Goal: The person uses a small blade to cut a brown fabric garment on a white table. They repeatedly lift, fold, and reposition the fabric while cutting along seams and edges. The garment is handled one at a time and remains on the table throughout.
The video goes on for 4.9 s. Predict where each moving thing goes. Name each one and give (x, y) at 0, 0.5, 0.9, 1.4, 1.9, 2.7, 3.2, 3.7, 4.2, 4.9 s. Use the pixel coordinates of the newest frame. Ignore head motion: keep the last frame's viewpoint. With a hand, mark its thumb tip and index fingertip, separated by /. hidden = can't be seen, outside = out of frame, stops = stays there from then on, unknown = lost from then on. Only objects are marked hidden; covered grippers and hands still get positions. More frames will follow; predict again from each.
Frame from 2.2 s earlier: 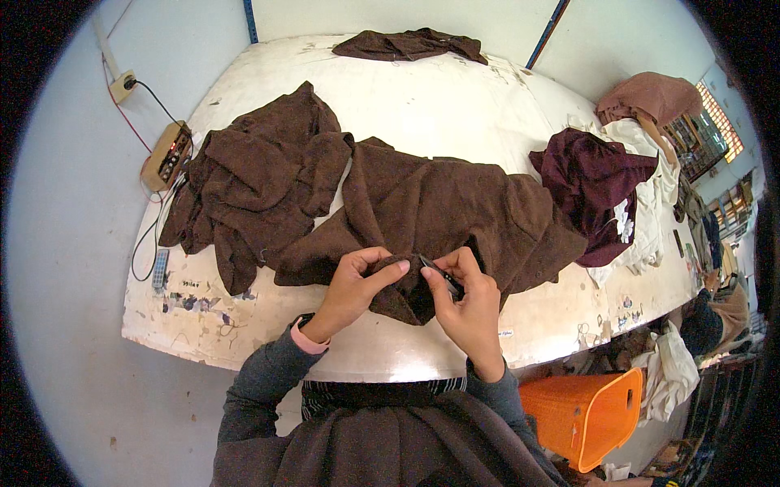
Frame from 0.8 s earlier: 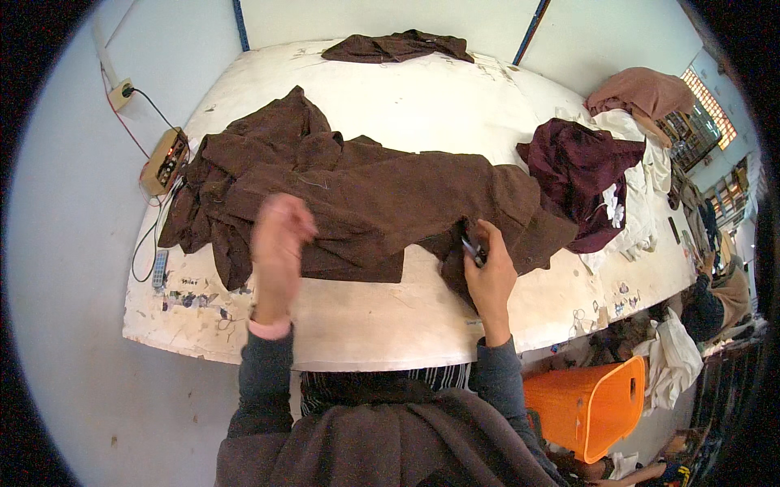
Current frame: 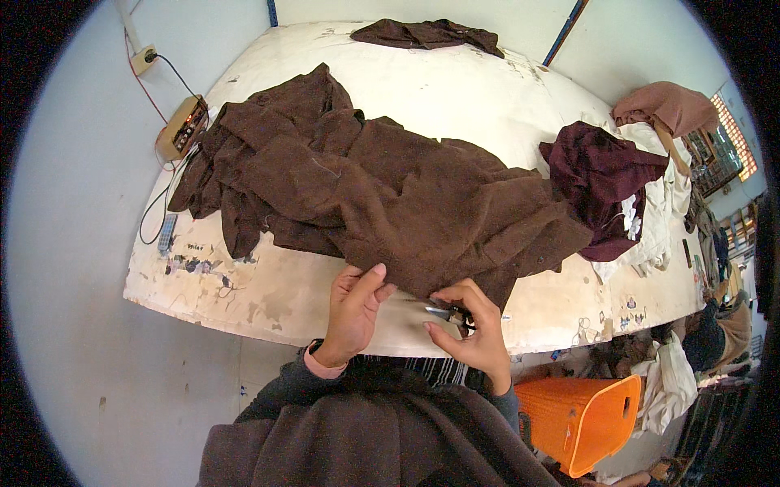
black thread snips: (455, 315) (469, 305) (457, 300) (487, 272) (487, 271) (432, 292) (428, 292) (506, 261) (478, 265) (440, 316)
left hand: (374, 270)/(375, 258) (359, 276)/(357, 257) (362, 260)/(354, 247) (351, 230)/(383, 256) (390, 281)/(366, 260) (395, 284)/(361, 260) (397, 290)/(362, 261) (344, 268)/(332, 239) (358, 282)/(351, 234) (340, 270)/(323, 281)
right hand: (425, 326)/(437, 296) (428, 296)/(461, 280) (426, 302)/(428, 281) (467, 271)/(462, 265) (468, 274)/(463, 264) (416, 291)/(429, 283) (406, 290)/(417, 278) (478, 250)/(485, 252) (462, 261)/(468, 233) (434, 304)/(428, 294)

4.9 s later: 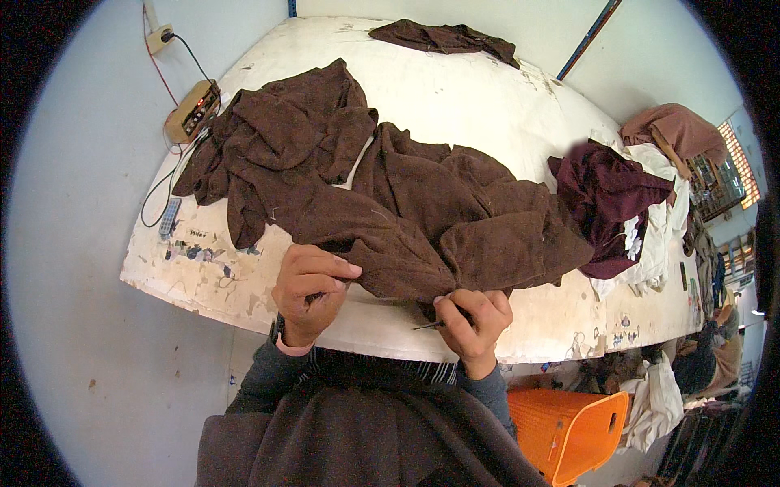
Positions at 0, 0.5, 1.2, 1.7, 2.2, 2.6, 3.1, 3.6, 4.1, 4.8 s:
brown button-up shirt: (433, 219) (437, 218) (430, 222) (431, 224) (441, 223) (450, 226) (453, 226) stops
black thread snips: (444, 321) (420, 333) (443, 356) (506, 306) (491, 272) (479, 277) (489, 344) (470, 340) (457, 291) (451, 288)
left hand: (347, 268)/(331, 279) (344, 264)/(323, 270) (373, 299)/(378, 294) (376, 297)/(380, 293) (376, 269)/(385, 253) (349, 241)/(381, 234) (366, 251)/(389, 239) (377, 262)/(400, 246) (362, 253)/(390, 243) (367, 256)/(394, 247)
right hand: (438, 309)/(433, 299) (430, 317)/(426, 314) (393, 333)/(408, 317) (476, 300)/(469, 287) (455, 260)/(458, 250) (456, 264)/(462, 243) (432, 317)/(442, 312) (419, 318)/(433, 308) (441, 294)/(458, 276) (436, 289)/(448, 269)

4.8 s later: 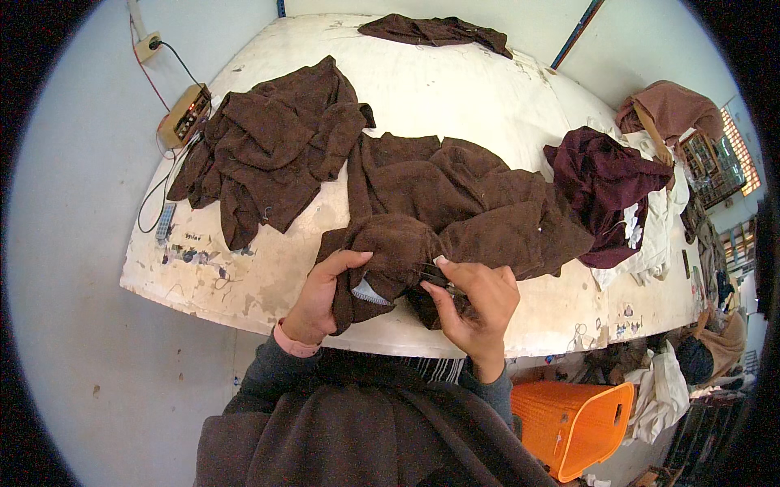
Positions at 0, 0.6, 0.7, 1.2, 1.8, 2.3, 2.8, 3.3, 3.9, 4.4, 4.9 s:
brown button-up shirt: (448, 217) (448, 218) (448, 218) (448, 218) (441, 225) (446, 223) (501, 119) (406, 231) (409, 237) (397, 230) (402, 228)
black thread snips: (444, 282) hidden hidden hidden (497, 259) (476, 276) (723, 171) (483, 334) (460, 295) (407, 281) (448, 283)
left hand: (358, 252)/(386, 243) (363, 253)/(388, 242) (364, 253)/(389, 240) (355, 244)/(384, 236) (366, 296)/(390, 254) (400, 302)/(401, 281) (220, 24)/outside (267, 283)/(292, 257) (368, 302)/(371, 275) (358, 294)/(362, 271) (397, 287)/(396, 273)
right hand: (428, 284)/(439, 263) (425, 290)/(427, 268) (424, 291)/(427, 268) (403, 316)/(405, 296) (457, 255)/(460, 246) (434, 293)/(428, 256) (708, 134)/(714, 126) (484, 336)/(476, 317) (459, 303)/(470, 301) (406, 286)/(416, 286) (441, 283)/(455, 275)

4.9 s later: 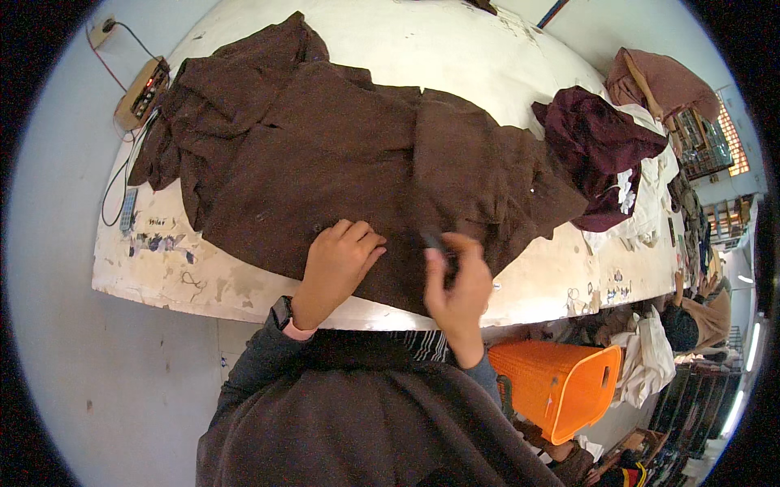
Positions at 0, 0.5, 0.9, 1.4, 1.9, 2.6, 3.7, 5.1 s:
brown button-up shirt: (384, 189) (400, 188) (398, 190) (399, 193) (409, 188) (394, 183) (428, 185) (422, 194)
black thread snips: (439, 250) (589, 307) (508, 278) (551, 274) (403, 245) (399, 288) (405, 303) (372, 271)
left hand: (381, 254)/(379, 238) (371, 250)/(367, 237) (424, 351)/(429, 338) (355, 256)/(357, 228) (372, 280)/(373, 240) (308, 241)/(294, 207) (295, 264)/(303, 233) (296, 276)/(282, 279)
right hand: (431, 249)/(447, 241) (602, 286)/(595, 289) (487, 262)/(493, 253) (526, 265)/(551, 258) (392, 253)/(403, 236) (390, 289)/(389, 270) (383, 313)/(383, 294) (350, 280)/(361, 255)

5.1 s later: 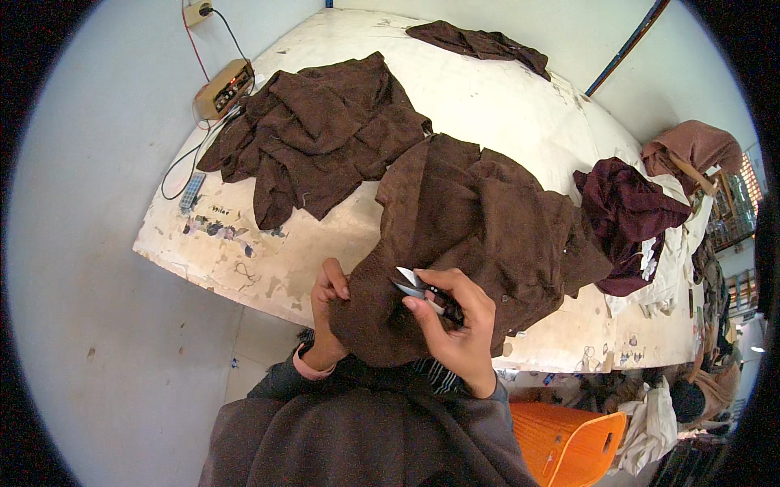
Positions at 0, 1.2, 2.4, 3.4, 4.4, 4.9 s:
brown button-up shirt: (475, 237) (479, 242) (488, 239) stops
black thread snips: (427, 293) (634, 226) (417, 298) (454, 319) (569, 327) (424, 303)
left hand: (357, 287)/(341, 288) (359, 212)/(345, 202) (391, 294)/(397, 238) (391, 303)/(378, 222) (384, 316)/(388, 272) (400, 297)/(394, 224)
right hand: (406, 298)/(420, 279) (629, 228)/(649, 209) (410, 280)/(411, 268) (416, 299)/(423, 293) (554, 314)/(570, 305) (408, 305)/(428, 302)

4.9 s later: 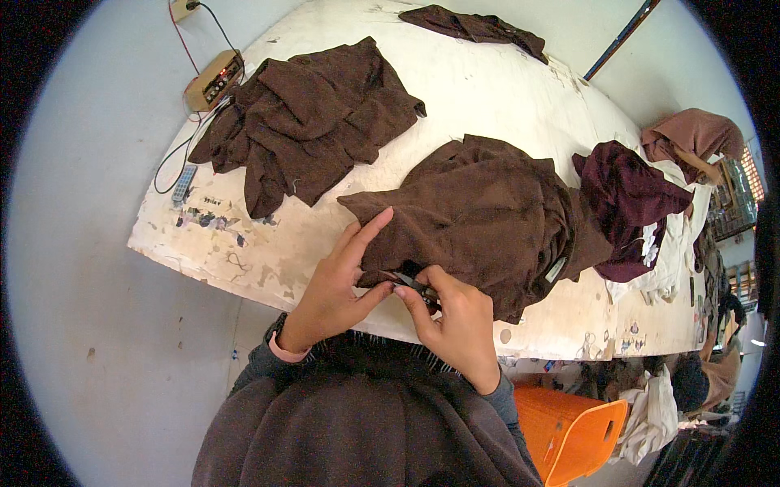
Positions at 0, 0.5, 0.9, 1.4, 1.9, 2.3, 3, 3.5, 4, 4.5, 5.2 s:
brown button-up shirt: (485, 225) (484, 226) (484, 228) (482, 224) (482, 225) (472, 222) (488, 223) (468, 228) (466, 228) (463, 234) (474, 230)
black thread snips: (417, 289) (418, 296) (420, 298) (416, 290) (417, 292) (482, 280) (468, 259) (561, 286) (546, 315) (518, 280) (509, 293)
left hand: (392, 283)/(384, 207) (390, 293)/(391, 215) (393, 294)/(391, 215) (389, 286)/(373, 203) (385, 282)/(370, 200) (363, 272)/(332, 190) (374, 277)/(363, 204) (331, 275)/(317, 204) (283, 272)/(278, 203) (323, 246)/(333, 212) (462, 263)/(455, 276)
right hand: (401, 291)/(422, 288) (393, 289)/(412, 292) (393, 289)/(411, 292) (392, 287)/(412, 288) (395, 284)/(414, 286) (458, 265)/(472, 267) (442, 251)/(436, 250) (589, 254)/(584, 254) (514, 312)/(517, 314) (504, 268)/(514, 268) (495, 287)/(510, 274)

